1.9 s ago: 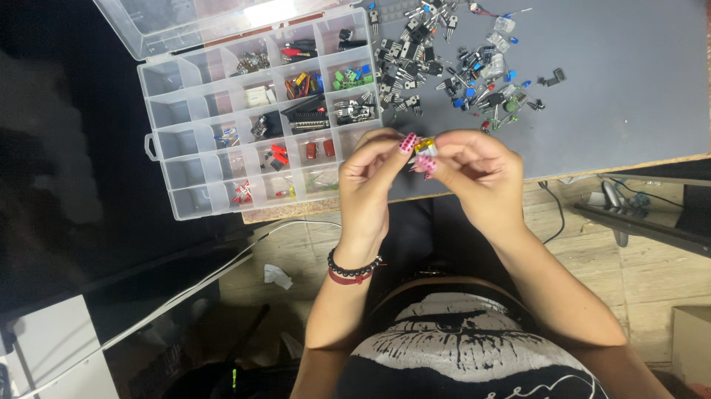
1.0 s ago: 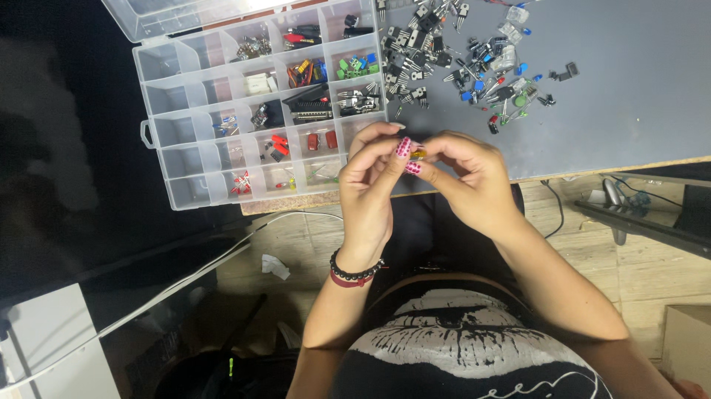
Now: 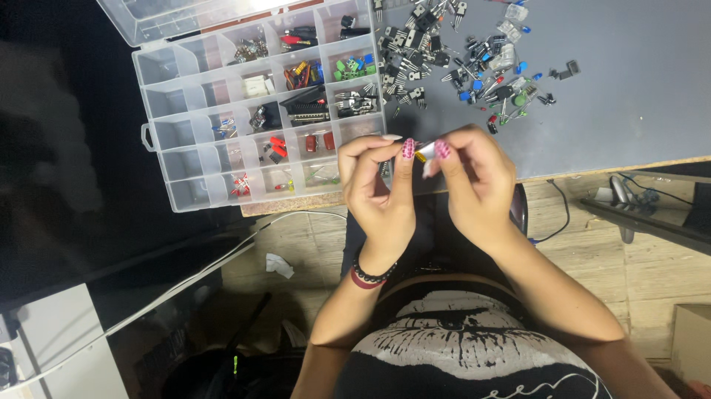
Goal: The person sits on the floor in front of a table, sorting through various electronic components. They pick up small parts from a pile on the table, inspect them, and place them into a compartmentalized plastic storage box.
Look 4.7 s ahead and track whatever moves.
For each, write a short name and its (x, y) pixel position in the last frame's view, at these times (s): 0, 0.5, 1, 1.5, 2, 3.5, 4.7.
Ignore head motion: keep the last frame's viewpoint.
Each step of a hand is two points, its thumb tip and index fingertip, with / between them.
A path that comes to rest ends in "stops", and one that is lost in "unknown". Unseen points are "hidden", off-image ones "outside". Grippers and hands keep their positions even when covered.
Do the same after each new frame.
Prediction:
small silver battery with yellow tape: (425, 152) (410, 153) (415, 161) (433, 157) (435, 163) (426, 164) (442, 147)
left hand: (410, 148)/(407, 147) (390, 146)/(392, 153) (400, 152)/(406, 152) (375, 144)/(385, 139) (412, 155)/(420, 146) (405, 158)/(409, 157) (448, 168)/(439, 132)
right hand: (441, 143)/(431, 152) (414, 168)/(426, 137) (418, 172)/(411, 155) (442, 152)/(423, 165) (444, 148)/(431, 172) (442, 163)/(445, 146) (456, 140)/(428, 137)

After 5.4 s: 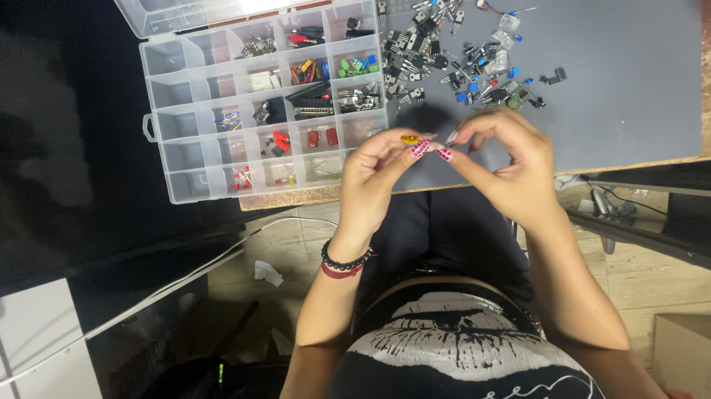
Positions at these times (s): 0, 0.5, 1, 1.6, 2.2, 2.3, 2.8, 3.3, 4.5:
small silver battery with yellow tape: (412, 141) (420, 150) (433, 146) (440, 144) (438, 151) (437, 157) (434, 151) (420, 153) (442, 145)
left hand: (422, 147)/(421, 131) (431, 158)/(427, 146) (417, 168)/(417, 138) (424, 159)/(418, 122) (430, 156)/(438, 135) (430, 156)/(436, 138) (430, 157)/(435, 140) (409, 151)/(422, 146) (440, 159)/(431, 129)
right hand: (443, 152)/(459, 137) (417, 163)/(419, 136) (425, 156)/(437, 130) (453, 134)/(443, 143) (447, 137)/(434, 167) (444, 139)/(438, 172) (444, 140)/(436, 175) (418, 173)/(429, 132) (454, 130)/(439, 142)

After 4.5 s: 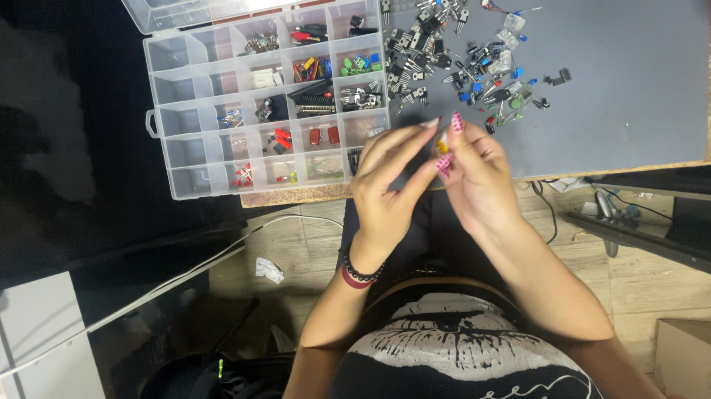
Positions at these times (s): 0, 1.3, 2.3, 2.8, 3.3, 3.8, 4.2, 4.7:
small silver battery with yellow tape: (443, 144) (430, 171) (270, 147) hidden hidden hidden hidden (267, 111)
left hand: (441, 158)/(432, 128) (435, 168)/(425, 161) (266, 150)/(268, 143) (249, 118)/(254, 113) (274, 102)/(267, 100) (272, 117)/(275, 120) (264, 122)/(270, 120) (451, 177)/(456, 176)
right hand: (456, 129)/(441, 141) (431, 159)/(415, 170) (415, 145)/(404, 197) (440, 135)/(440, 182) (485, 130)/(474, 171) (479, 131)/(467, 163) (462, 132)/(453, 152) (494, 27)/(512, 9)

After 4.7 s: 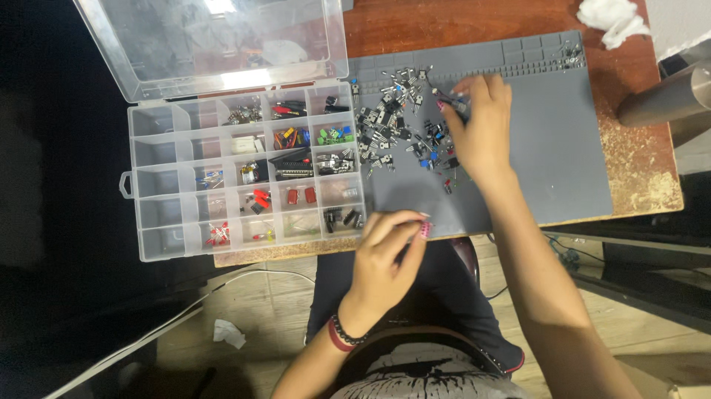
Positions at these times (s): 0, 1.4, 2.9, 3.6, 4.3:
small component with thin red and black wires: (438, 93) (422, 169) (403, 196) (406, 198) (414, 203)
left hand: (423, 231)/(427, 230) (402, 188)/(400, 165) (397, 194)/(391, 188) (401, 202)/(401, 198) (413, 209)/(410, 203)
right hand: (447, 107)/(459, 96) (428, 163)/(421, 163) (405, 204)/(406, 197) (429, 203)/(413, 213) (424, 208)/(411, 218)

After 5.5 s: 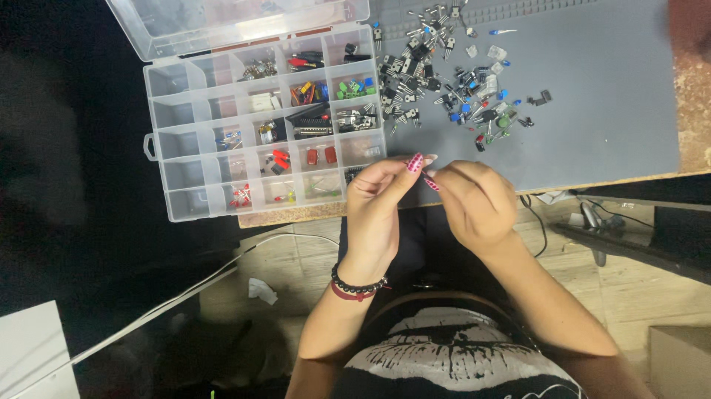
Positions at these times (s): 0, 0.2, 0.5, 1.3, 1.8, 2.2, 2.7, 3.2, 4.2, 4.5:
right hand: (438, 176)/(434, 171) (444, 170)/(438, 171) (440, 188)/(436, 191) (457, 168)/(447, 162) (438, 174)/(438, 174) (439, 179)/(432, 178) (452, 175)/(437, 176) (445, 180)/(431, 180) (454, 173)/(429, 186) (440, 189)/(453, 169)

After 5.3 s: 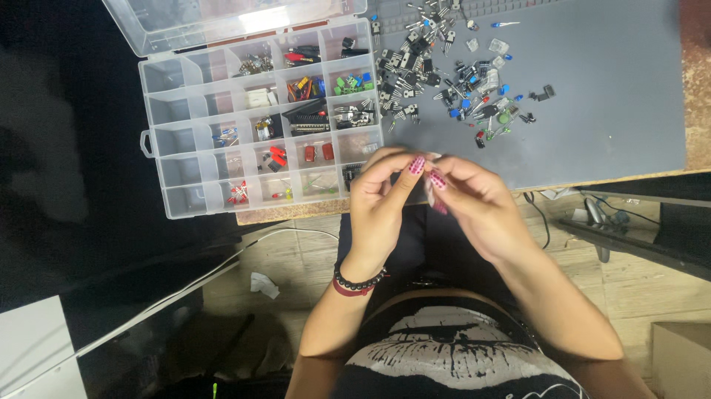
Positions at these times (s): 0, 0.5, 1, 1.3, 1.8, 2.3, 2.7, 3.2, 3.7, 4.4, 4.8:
small component with thin red and black wires: (428, 166) (428, 175) (428, 171) (431, 169) (433, 170) (433, 170) (430, 162) (437, 168) (444, 171) (439, 157) (434, 162)
left hand: (424, 161)/(432, 161) (422, 172)/(421, 163) (423, 165)/(425, 159) (425, 167)/(426, 160) (428, 164)/(442, 162) (428, 167)/(433, 159) (424, 159)/(429, 152) (430, 162)/(434, 156) (437, 167)/(448, 166) (429, 157)/(437, 151) (430, 153)/(434, 147)
right hand: (437, 182)/(430, 191) (434, 194)/(423, 186) (440, 190)/(437, 191) (452, 174)/(445, 177) (446, 186)/(435, 192) (444, 177)/(441, 193) (450, 188)/(470, 175) (457, 178)/(449, 172) (452, 175)/(447, 190) (478, 170)/(456, 167) (456, 175)/(444, 177)

